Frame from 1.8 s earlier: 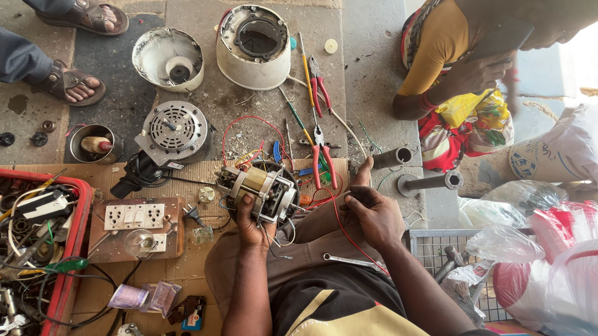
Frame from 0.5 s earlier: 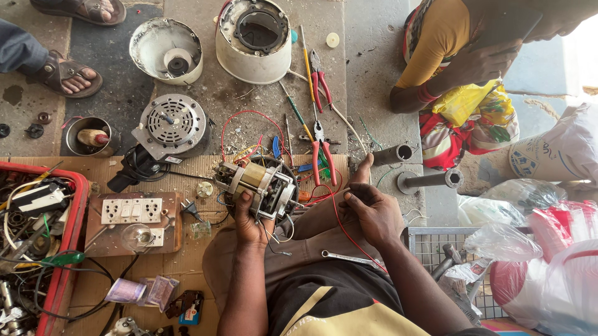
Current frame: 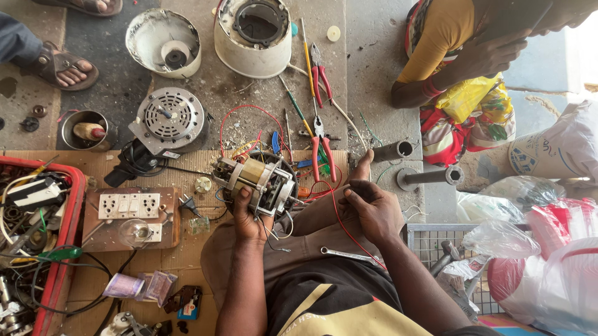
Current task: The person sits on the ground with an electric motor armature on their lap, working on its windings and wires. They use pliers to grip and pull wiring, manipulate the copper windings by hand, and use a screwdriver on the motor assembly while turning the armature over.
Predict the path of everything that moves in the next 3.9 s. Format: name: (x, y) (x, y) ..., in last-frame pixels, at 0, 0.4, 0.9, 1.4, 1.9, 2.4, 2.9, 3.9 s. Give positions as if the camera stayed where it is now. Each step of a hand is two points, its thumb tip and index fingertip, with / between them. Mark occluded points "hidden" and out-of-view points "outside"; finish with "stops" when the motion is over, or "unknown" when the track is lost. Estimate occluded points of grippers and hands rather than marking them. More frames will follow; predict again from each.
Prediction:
electric motor with brass-coloured core: (259, 181) (259, 184) (258, 186) (265, 177) (274, 174) stops
small steel wrench: (352, 256) (352, 256) (352, 256) (336, 249) (342, 247) (347, 202) (310, 151) (310, 152)
left hand: (245, 184)/(249, 165) (246, 187)/(250, 168) (244, 190)/(250, 169) (253, 182)/(255, 159) (265, 180)/(270, 161) stops
right hand: (349, 191)/(348, 184) (353, 194)/(351, 188) (355, 194)/(353, 189) (340, 253)/(335, 245) (346, 250)/(345, 241) (361, 186)/(353, 173) (336, 128)/(329, 112) (322, 141)/(322, 136)

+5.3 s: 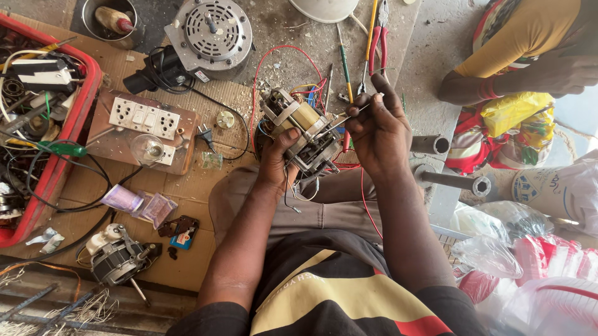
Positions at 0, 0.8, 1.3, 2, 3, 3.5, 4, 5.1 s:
electric motor with brass-coloured core: (301, 129) (302, 127) (290, 122) stops
small steel wrench: (349, 116) (334, 189) (327, 143) (322, 143) (318, 145) (316, 146) (317, 149) (314, 156)
left hand: (294, 129)/(300, 110) (293, 129)/(297, 112) (288, 126)/(290, 109) (281, 126)/(284, 109) stops
right hand: (380, 98)/(377, 77) (336, 202)/(323, 182) (311, 142)/(315, 134) (303, 146)/(306, 136) (301, 143)/(305, 135) (300, 143)/(303, 136) (299, 147)/(302, 138) (308, 162)/(301, 141)

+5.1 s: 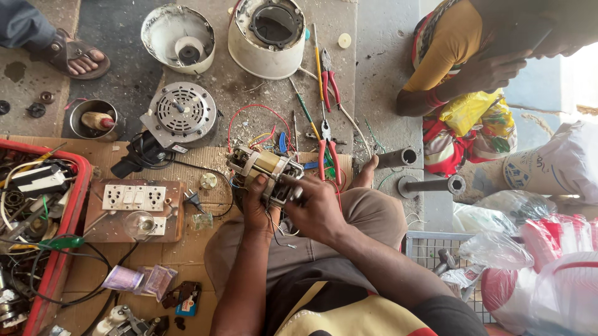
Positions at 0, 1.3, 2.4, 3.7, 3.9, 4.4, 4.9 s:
small steel wrench: (296, 193) (306, 198) (313, 202) (308, 192) stops
right hand: (293, 200)/(282, 183) (296, 201)/(283, 185) (299, 202)/(285, 186) (287, 185)/(288, 174) (287, 189)/(289, 181) (289, 187)/(291, 178) (291, 190)/(291, 179)

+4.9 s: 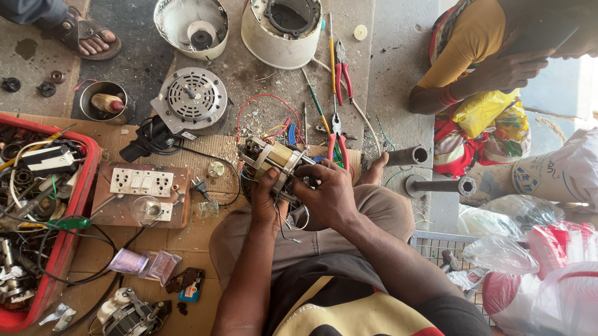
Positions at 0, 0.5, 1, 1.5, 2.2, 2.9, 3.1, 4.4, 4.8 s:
electric motor with brass-coloured core: (277, 163) (278, 164) (277, 163) (277, 163) (278, 164) (277, 166) (277, 167) (278, 158) (274, 150)
small steel wrench: (317, 183) (320, 184) (320, 183) (319, 182) (321, 182) (320, 186) (319, 186) (331, 184) (327, 178)
left hand: (271, 166)/(275, 151) (274, 167)/(276, 152) (274, 166)/(276, 151) (273, 166)/(276, 151) (273, 165)/(276, 152) (272, 170)/(275, 154) (272, 170)/(274, 154) (287, 174)/(279, 151) (295, 172)/(271, 136)
right hand: (298, 183)/(298, 172) (299, 182)/(299, 173) (294, 184)/(300, 171) (295, 182)/(299, 172) (297, 181)/(303, 175) (295, 187)/(303, 182) (294, 188)/(302, 183) (308, 187)/(311, 176) (307, 180)/(310, 173)

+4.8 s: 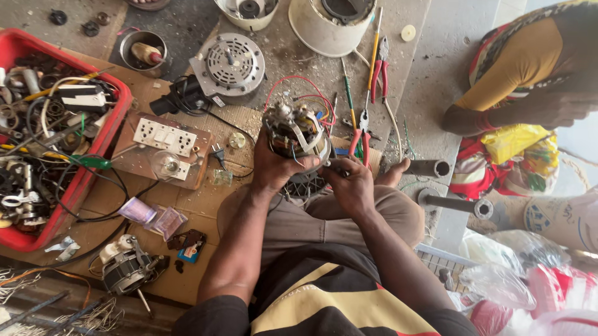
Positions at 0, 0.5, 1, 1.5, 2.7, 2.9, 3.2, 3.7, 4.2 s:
electric motor with brass-coloured core: (296, 133) (292, 134) (299, 141) (304, 153) stops
small steel wrench: (342, 174) (337, 172) (338, 194) (337, 201) (344, 187) (346, 186) (346, 186) hidden hidden
left hand: (314, 159)/(297, 119) (315, 161)/(297, 117) (321, 166)/(301, 123) (322, 175)/(286, 123) (320, 181)/(283, 124) (320, 181)/(283, 124) (320, 180)/(283, 126) (301, 191)/(283, 122) (321, 175)/(288, 124)
right hand: (321, 171)/(326, 165) (314, 165)/(319, 155) (319, 169)/(320, 157) (322, 180)/(322, 167) (310, 186)/(332, 150) (310, 185)/(330, 151) (311, 185)/(328, 149) (310, 184)/(327, 149) (317, 182)/(327, 148)

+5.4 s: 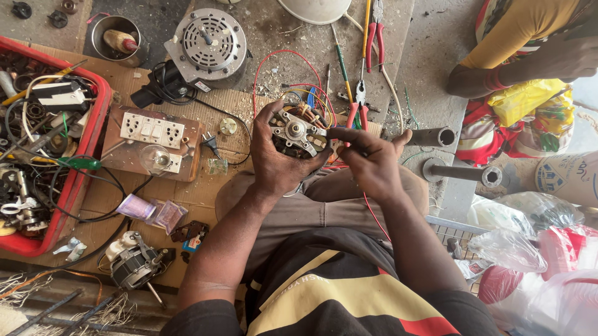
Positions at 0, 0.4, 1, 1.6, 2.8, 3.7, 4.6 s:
electric motor with brass-coloured core: (298, 133) (298, 132) (298, 125) (272, 110) stops
small steel wrench: hidden hidden hidden (352, 188) (350, 193) (351, 169) (334, 120)
left hand: (328, 150)/(280, 104) (328, 146)/(281, 103) (327, 140)/(283, 97) (289, 113)/(247, 71) (286, 107)/(244, 68) (280, 102)/(244, 70) (281, 104)/(244, 72)
right hand: (338, 149)/(333, 132) (323, 137)/(326, 124) (323, 129)/(326, 121) (348, 173)/(343, 147) (341, 170)/(335, 158) (361, 146)/(358, 131) (309, 132)/(316, 118)

